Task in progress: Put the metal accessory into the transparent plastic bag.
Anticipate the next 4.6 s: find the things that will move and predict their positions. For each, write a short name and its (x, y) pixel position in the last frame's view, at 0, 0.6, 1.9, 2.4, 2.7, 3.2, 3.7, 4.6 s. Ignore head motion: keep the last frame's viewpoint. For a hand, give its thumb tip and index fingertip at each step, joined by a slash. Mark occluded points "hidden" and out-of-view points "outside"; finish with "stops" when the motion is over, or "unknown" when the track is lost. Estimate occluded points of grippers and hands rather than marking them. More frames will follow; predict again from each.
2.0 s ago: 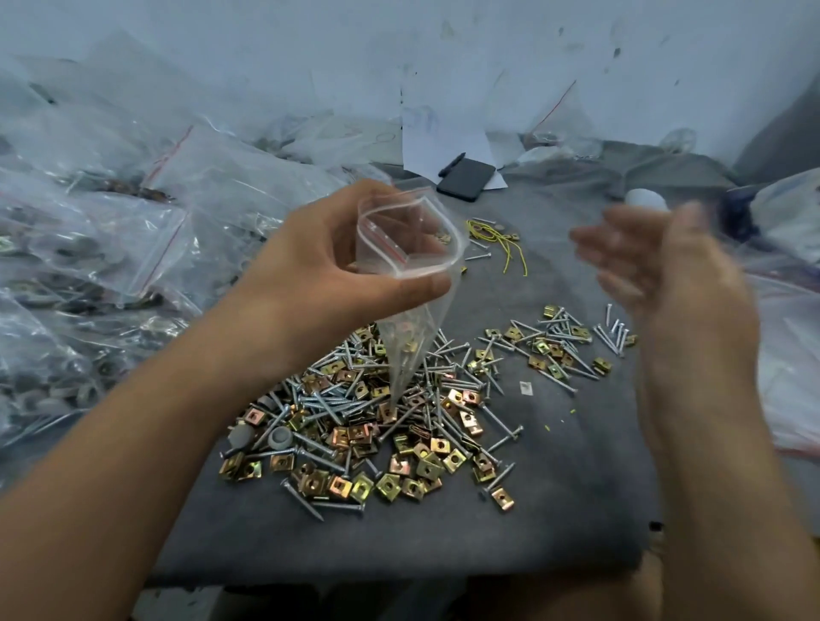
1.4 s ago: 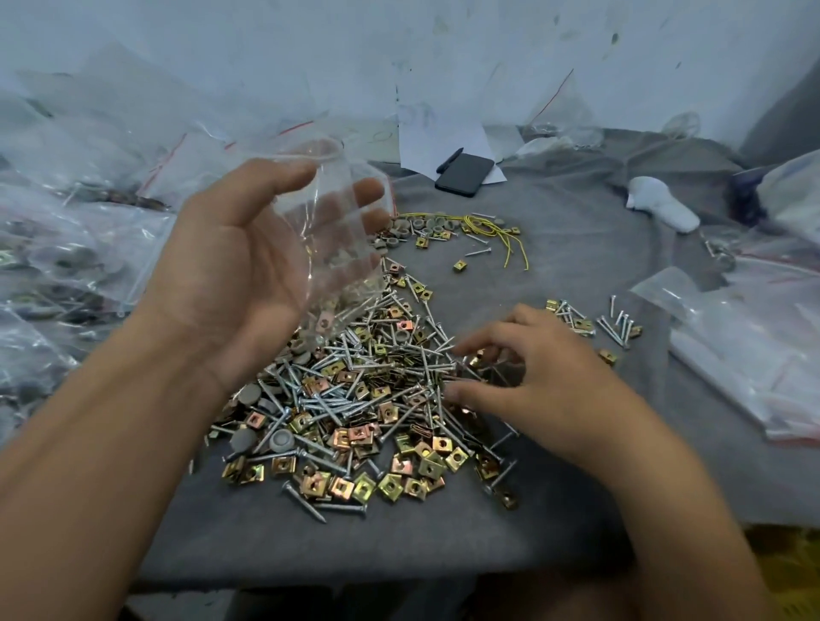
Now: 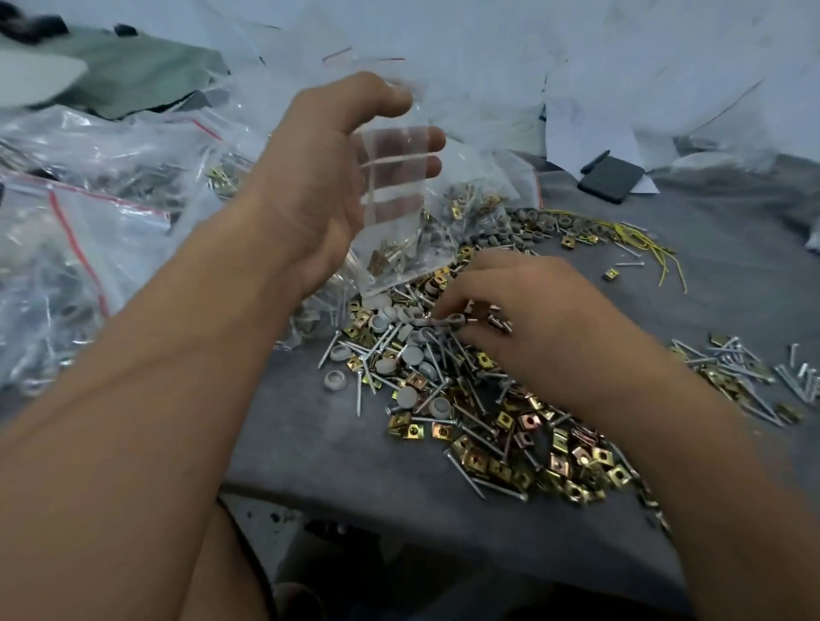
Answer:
small clear zip bag: (391, 205) (393, 207) (399, 224) (401, 217) (400, 218) (398, 215) (396, 214) (386, 209)
handful of grey plastic caps: hidden hidden hidden (515, 284) (516, 276) (519, 261) (522, 245) hidden
left hand: (403, 111)/(407, 114) (406, 128)/(413, 128) (412, 154)/(428, 152) (409, 145)/(418, 143) (407, 144)/(425, 139) (407, 139)/(421, 135) (404, 135)/(420, 133) (391, 129)/(406, 133)
right hand: (463, 327)/(437, 315) (463, 321)/(456, 294) (472, 321)/(463, 317) (513, 274)/(485, 261) (437, 318)/(425, 311) (440, 301)/(442, 299) (523, 238)/(528, 251) (402, 311)/(408, 290)

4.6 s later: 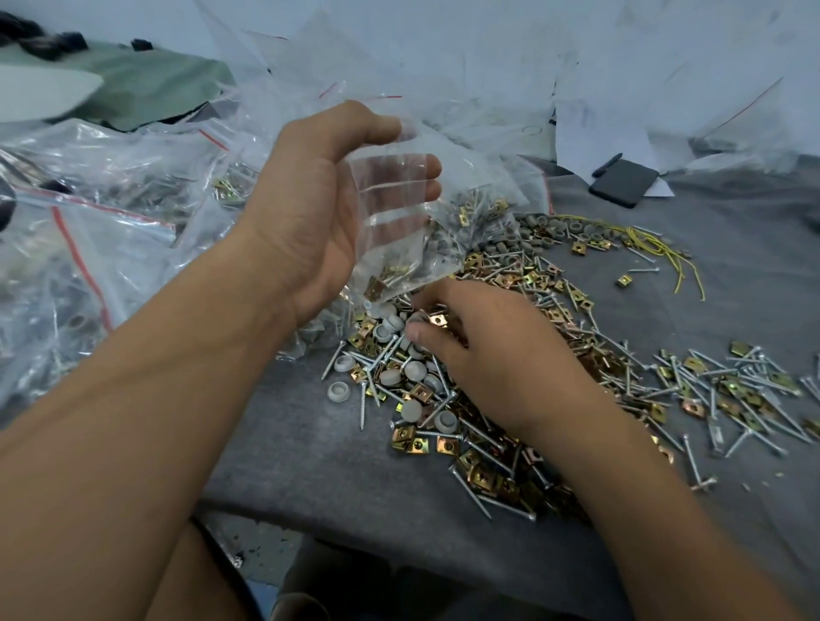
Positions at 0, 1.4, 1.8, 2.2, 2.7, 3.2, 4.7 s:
small clear zip bag: (391, 218) (436, 215) (559, 273) (541, 245) (516, 233) (518, 212) (570, 251)
handful of grey plastic caps: hidden (588, 271) (664, 212) (573, 216) (526, 213) hidden (563, 310)
left hand: (394, 138)/(410, 141) (473, 183)/(479, 163) (606, 314)/(598, 226) (592, 263)/(575, 203) (570, 253)/(540, 200) (546, 254)/(539, 187) (511, 179)/(506, 173)
right hand: (407, 321)/(414, 299) (635, 232)/(571, 213) (618, 236)/(621, 162) (573, 237)/(547, 156) (539, 227)/(512, 138) (604, 227)/(584, 155) (653, 203)/(702, 167)

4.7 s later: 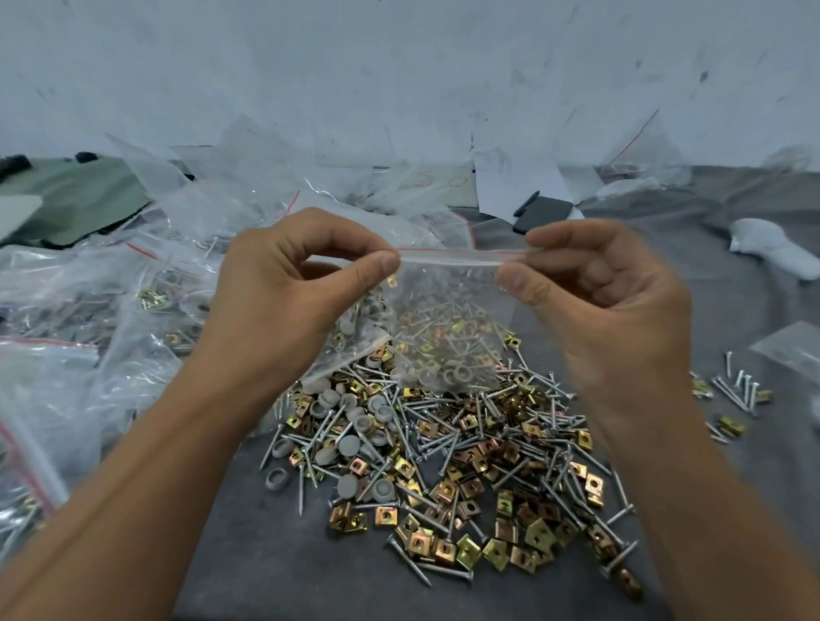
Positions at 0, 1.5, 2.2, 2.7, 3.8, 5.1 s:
small clear zip bag: (451, 318) (459, 340) (457, 343) (453, 343) (540, 334) hidden
handful of grey plastic caps: (455, 371) (464, 397) (462, 402) (457, 399) (520, 411) hidden
left hand: (391, 263)/(386, 258) (446, 293)/(438, 282) (451, 289)/(442, 282) (457, 289)/(450, 281) (529, 349)/(563, 363) unknown
right hand: (504, 271)/(536, 235) (466, 292)/(487, 256) (471, 287)/(495, 241) (479, 281)/(516, 243) (628, 227)/(646, 174) unknown

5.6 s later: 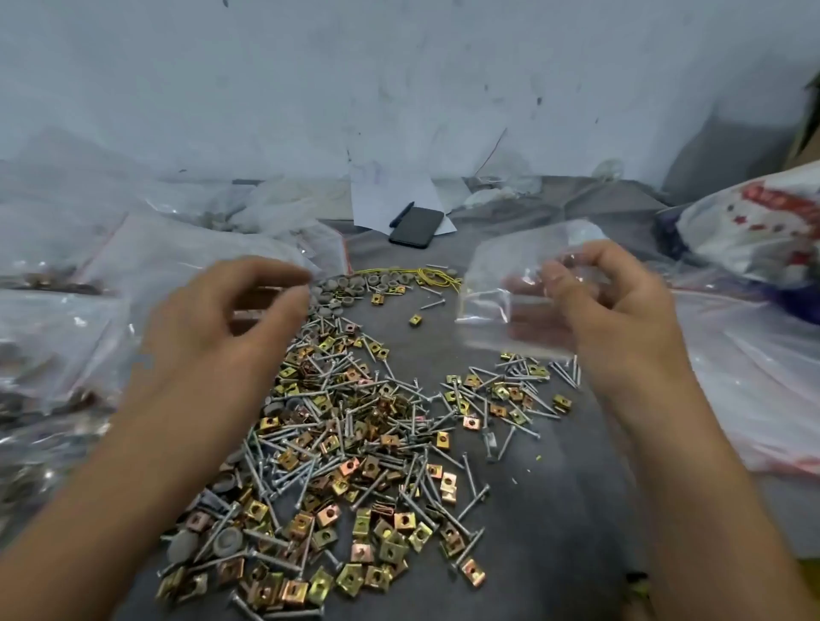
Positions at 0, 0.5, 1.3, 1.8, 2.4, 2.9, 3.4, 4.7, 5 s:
small clear zip bag: (525, 288) (419, 321) (342, 349) (351, 337) (364, 318) (338, 343) (333, 343) (375, 375) (383, 364)
left hand: (312, 289)/(313, 270) (359, 351)/(364, 352) (346, 316)/(329, 339) (325, 332)/(344, 270) (398, 423)/(351, 241) (381, 425)/(358, 281) (385, 403)/(359, 286) (406, 435)/(382, 315) (421, 422)/(393, 309)
right hand: (547, 269)/(547, 273) (471, 284)/(465, 285) (347, 343)/(355, 328) (374, 328)/(384, 306) (400, 311)/(409, 302) (380, 337)/(380, 314) (369, 336)/(382, 320) (390, 364)/(375, 342) (392, 345)/(388, 326)

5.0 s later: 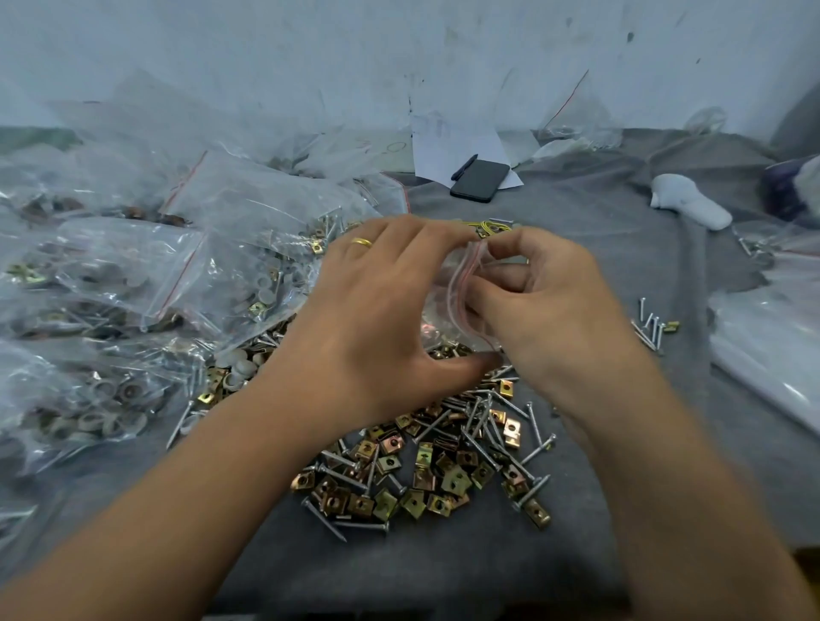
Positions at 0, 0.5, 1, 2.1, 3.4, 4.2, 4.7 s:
small clear zip bag: (455, 301) (389, 275) (376, 259) (424, 311) (398, 313) (394, 308) (396, 307)
few silver screws: hidden hidden (454, 394) (459, 310) hidden hidden hidden
left hand: (496, 359)/(469, 244) (440, 324)/(403, 224) (423, 304)/(388, 219) (466, 371)/(458, 255) (436, 361)/(435, 270) (434, 352)/(433, 266) (433, 351)/(431, 267)
right hand: (465, 283)/(463, 262) (444, 413)/(453, 396) (441, 405)/(455, 392) (472, 325)/(474, 341) (486, 397)/(500, 393) (502, 416)/(510, 386) (492, 383)/(499, 369)

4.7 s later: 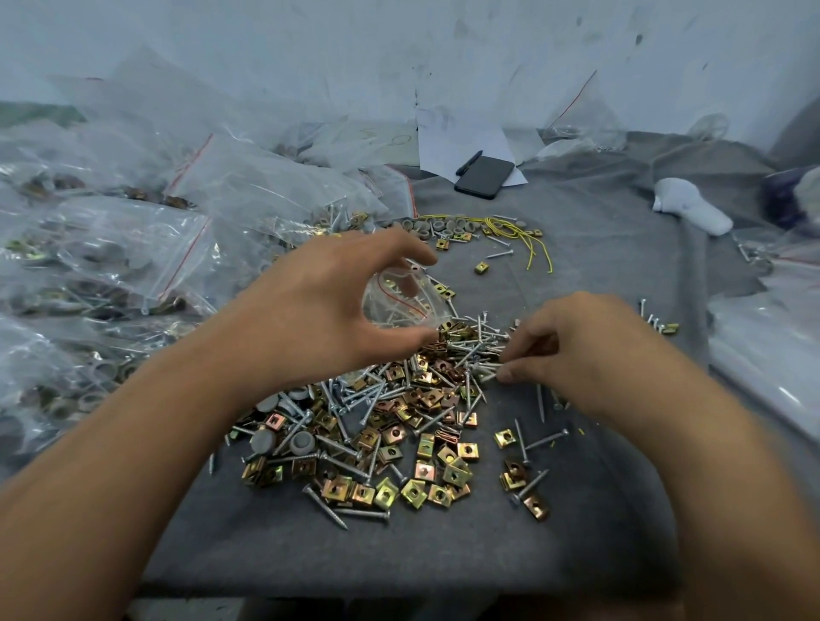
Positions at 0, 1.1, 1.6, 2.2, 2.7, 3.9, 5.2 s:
small clear zip bag: (404, 297) (399, 295) (398, 296) (429, 313) (423, 319) (392, 310) (380, 316)
few silver screws: hidden hidden (494, 374) (467, 298) (431, 309) (367, 365) (358, 373)
left hand: (439, 342)/(440, 259) (436, 336)/(434, 256) (435, 340)/(437, 252) (467, 362)/(476, 242) (460, 362)/(471, 253) (425, 324)/(421, 264) (410, 321)/(407, 269)
right hand: (493, 377)/(502, 364) (483, 377)/(494, 376) (497, 387)/(509, 395) (482, 318)/(477, 325) (442, 311)/(439, 305) (454, 307)/(462, 316) (400, 405)/(413, 389)

